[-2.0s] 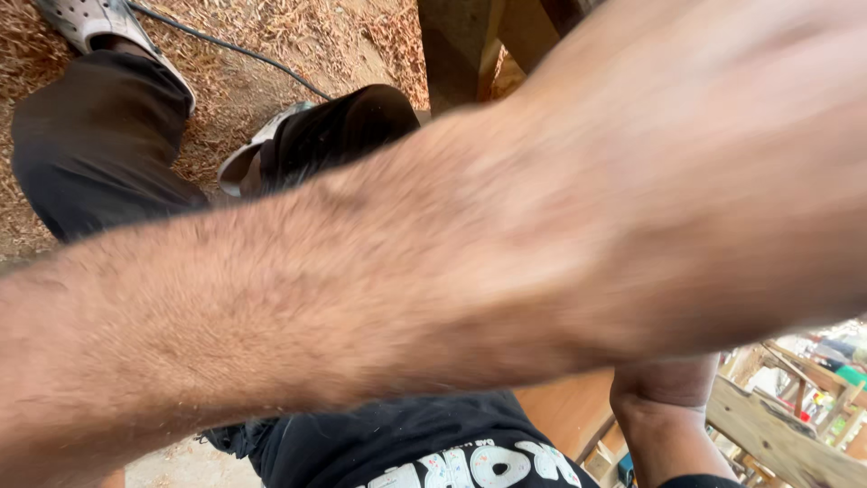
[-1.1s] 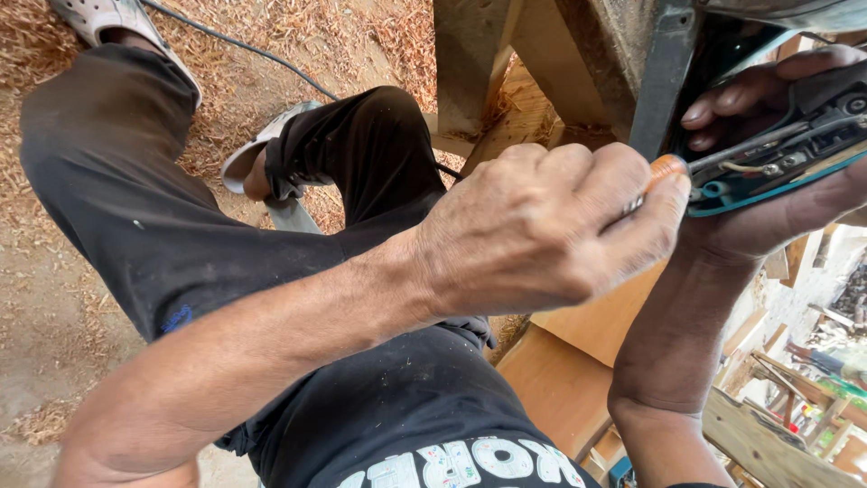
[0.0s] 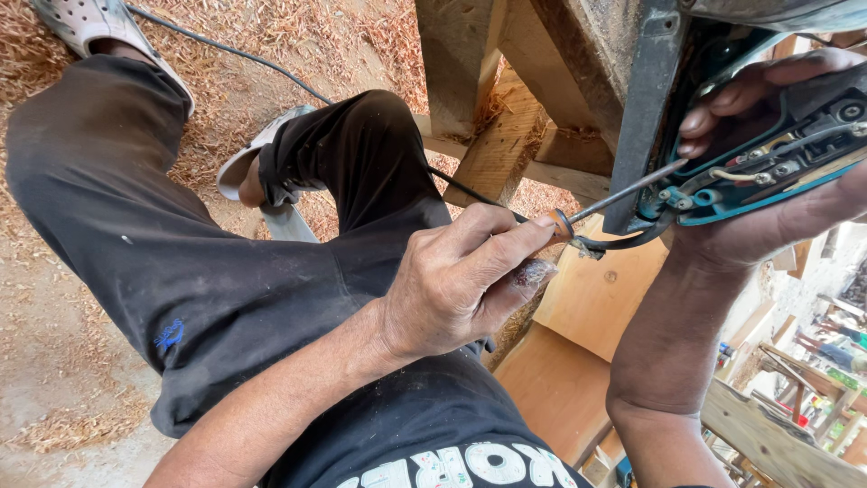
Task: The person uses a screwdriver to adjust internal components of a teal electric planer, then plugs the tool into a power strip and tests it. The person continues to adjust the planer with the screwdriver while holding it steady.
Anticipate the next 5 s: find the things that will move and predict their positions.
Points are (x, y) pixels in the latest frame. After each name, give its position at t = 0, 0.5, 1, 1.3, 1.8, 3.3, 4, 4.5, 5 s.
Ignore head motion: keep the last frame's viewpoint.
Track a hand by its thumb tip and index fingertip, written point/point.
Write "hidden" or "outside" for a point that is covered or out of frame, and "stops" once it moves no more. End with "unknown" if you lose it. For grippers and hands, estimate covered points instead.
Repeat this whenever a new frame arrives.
orange-handled screwdriver: (566, 224) (558, 231) (557, 222) (551, 227) (542, 263) (835, 190) (785, 204) (746, 205) (700, 204)
teal electric planer: (759, 79) (756, 85) (762, 71) (756, 72) (771, 68) (810, 90) (782, 104) (767, 103) (760, 109)
left hand: (540, 271)/(550, 218) (528, 278)/(541, 227) (525, 274)/(538, 219) (523, 273)/(533, 229) (523, 302)/(526, 268) (792, 260)/(800, 218) (749, 249)/(783, 195) (695, 270)/(746, 200) (665, 267)/(703, 214)
right hand: outside/(778, 89) outside/(764, 96) outside/(762, 100) outside/(749, 102) outside/(760, 98) outside/(780, 97) outside/(798, 98) outside/(781, 94) outside/(768, 89)

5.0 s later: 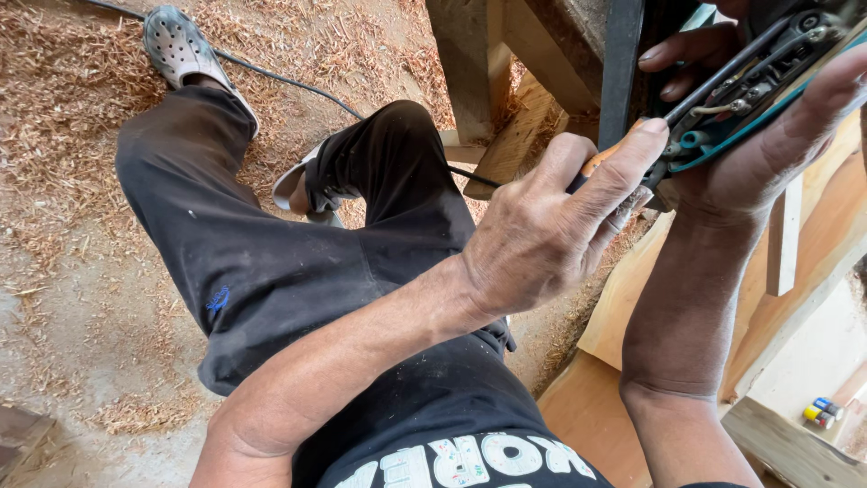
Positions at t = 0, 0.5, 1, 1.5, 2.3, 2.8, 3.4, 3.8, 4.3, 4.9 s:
orange-handled screwdriver: (657, 129) (663, 93) (682, 108) (664, 136) (674, 122) (662, 129) (658, 136) (658, 131) (648, 127) (663, 109)
teal electric planer: (725, 47) (728, 51) (726, 46) (711, 48) (715, 52) (713, 48) (708, 56) stops
left hand: (639, 203)/(653, 131) (620, 201)/(646, 115) (679, 197)/(693, 100) (631, 199)/(677, 143) (646, 192)/(650, 129) (643, 185)/(639, 124) (638, 197)/(633, 135) (623, 166)/(628, 133) (623, 181)/(624, 136) (633, 166)/(669, 120)
right hand: (851, 106)/(736, 32) (852, 110)/(735, 39) (835, 107)/(738, 26) (834, 105)/(715, 51) (837, 104)/(720, 47) (834, 108)/(724, 39) (834, 128)/(712, 49) (831, 127)/(717, 45) (831, 128)/(717, 49) (819, 152)/(707, 56)

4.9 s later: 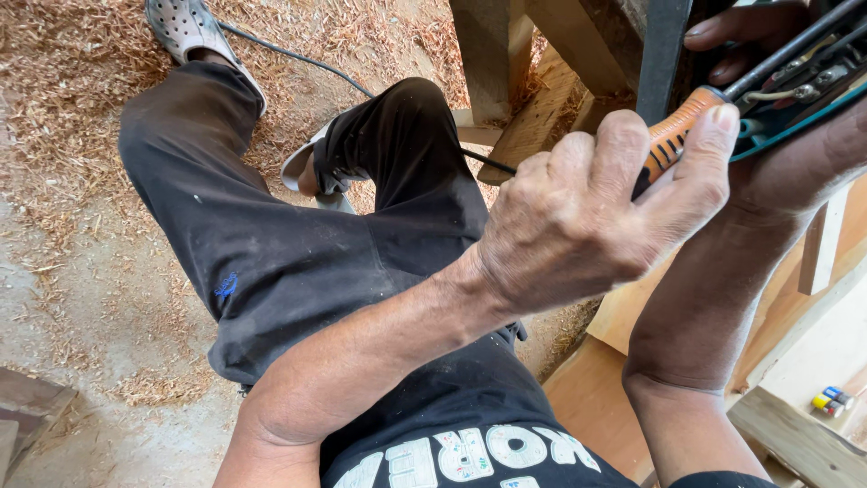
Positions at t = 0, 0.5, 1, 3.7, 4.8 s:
teal electric planer: (761, 41) (764, 60) (768, 51) (680, 3) outside
left hand: (674, 163)/(722, 114) (675, 183)/(690, 104) (666, 185)/(677, 105) outside (451, 212)/(449, 189)
right hand: outside/(763, 36) outside/(741, 69) outside/(746, 68) (780, 90)/(700, 55) outside/(810, 17)

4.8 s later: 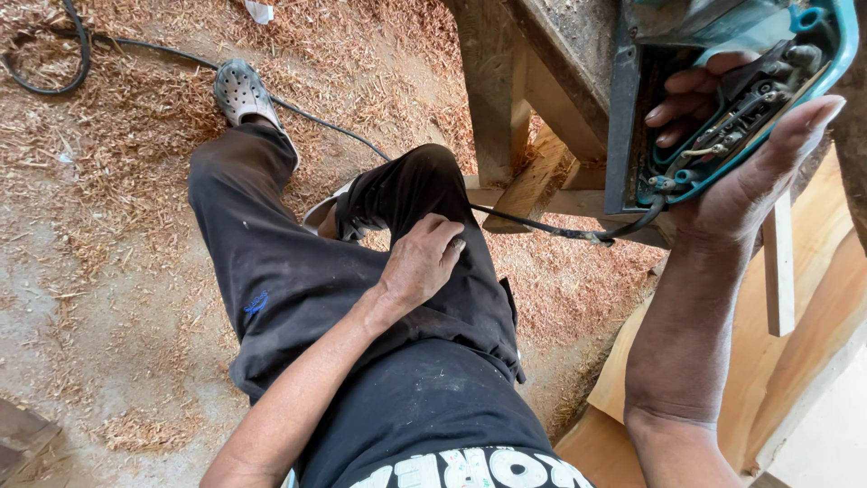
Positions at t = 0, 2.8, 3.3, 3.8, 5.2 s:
teal electric planer: (725, 61) (730, 40) (728, 50) (735, 62) (728, 68)
right hand: (820, 135)/(718, 101) (835, 123)/(717, 99) (845, 136)/(722, 90) (847, 149)/(719, 102) (836, 150)/(722, 97)

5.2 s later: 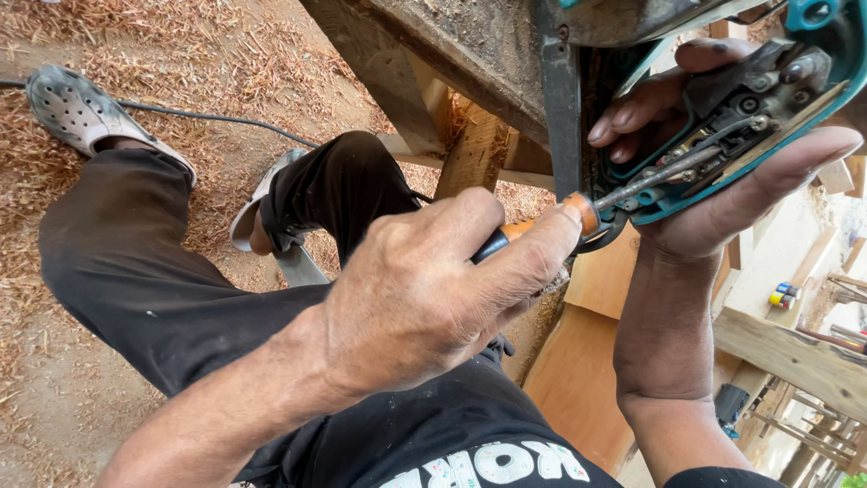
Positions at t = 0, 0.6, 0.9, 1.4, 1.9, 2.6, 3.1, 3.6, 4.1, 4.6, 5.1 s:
orange-handled screwdriver: (587, 211) (590, 207) (589, 222) (582, 223) (504, 267) (489, 269) (482, 264) (469, 242) (451, 230) (414, 207) hidden
teal electric planer: (691, 54) (690, 61) (687, 69) (678, 78) (674, 92) (676, 94) (662, 91) (665, 64) (669, 69) (660, 63) (682, 47)
left hand: (544, 277)/(578, 209) (529, 256)/(577, 211) (539, 276)/(586, 229) (527, 277)/(576, 224) (491, 316)/(485, 271) (477, 317)/(466, 278) (469, 313)/(459, 273) (455, 296)/(441, 246) (434, 285)/(418, 227) (414, 265)/(375, 210) unknown
right hand: (835, 177)/(685, 90) (830, 178)/(674, 94) (832, 176)/(677, 94) (820, 185)/(677, 79) (814, 192)/(669, 110) (821, 180)/(665, 116) (810, 186)/(673, 96) (833, 161)/(701, 98) (835, 144)/(707, 124) (814, 164)/(705, 97) (789, 184)/(661, 114)

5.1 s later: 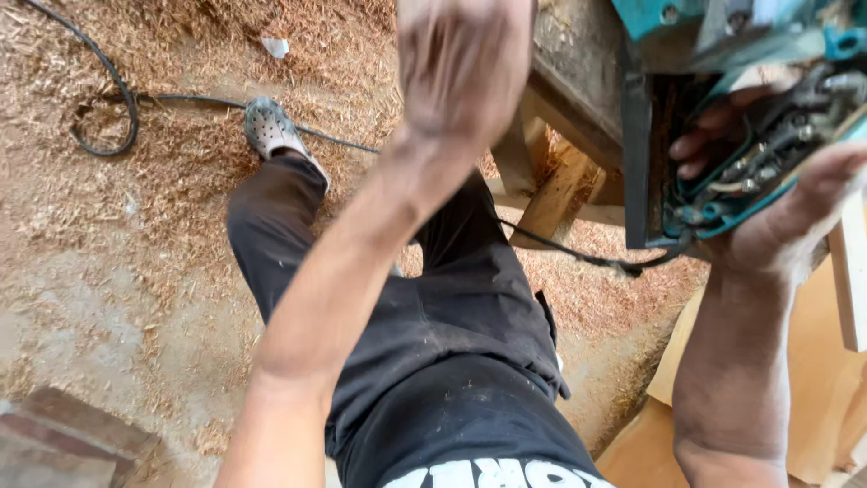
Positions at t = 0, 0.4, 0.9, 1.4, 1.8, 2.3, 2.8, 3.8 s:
teal electric planer: (738, 75) (694, 158) (697, 145) (700, 131) stops
black power cord: (339, 140) (339, 140) (343, 188) (350, 188) (346, 236) (370, 214) (224, 308) (243, 183)
right hand: (840, 189)/(731, 141) (741, 204)/(693, 160) (517, 279)/(521, 249) (488, 239)/(498, 243) (505, 289)/(501, 288) (407, 213)/(399, 243) (378, 409)/(373, 388) (358, 139)/(364, 155)

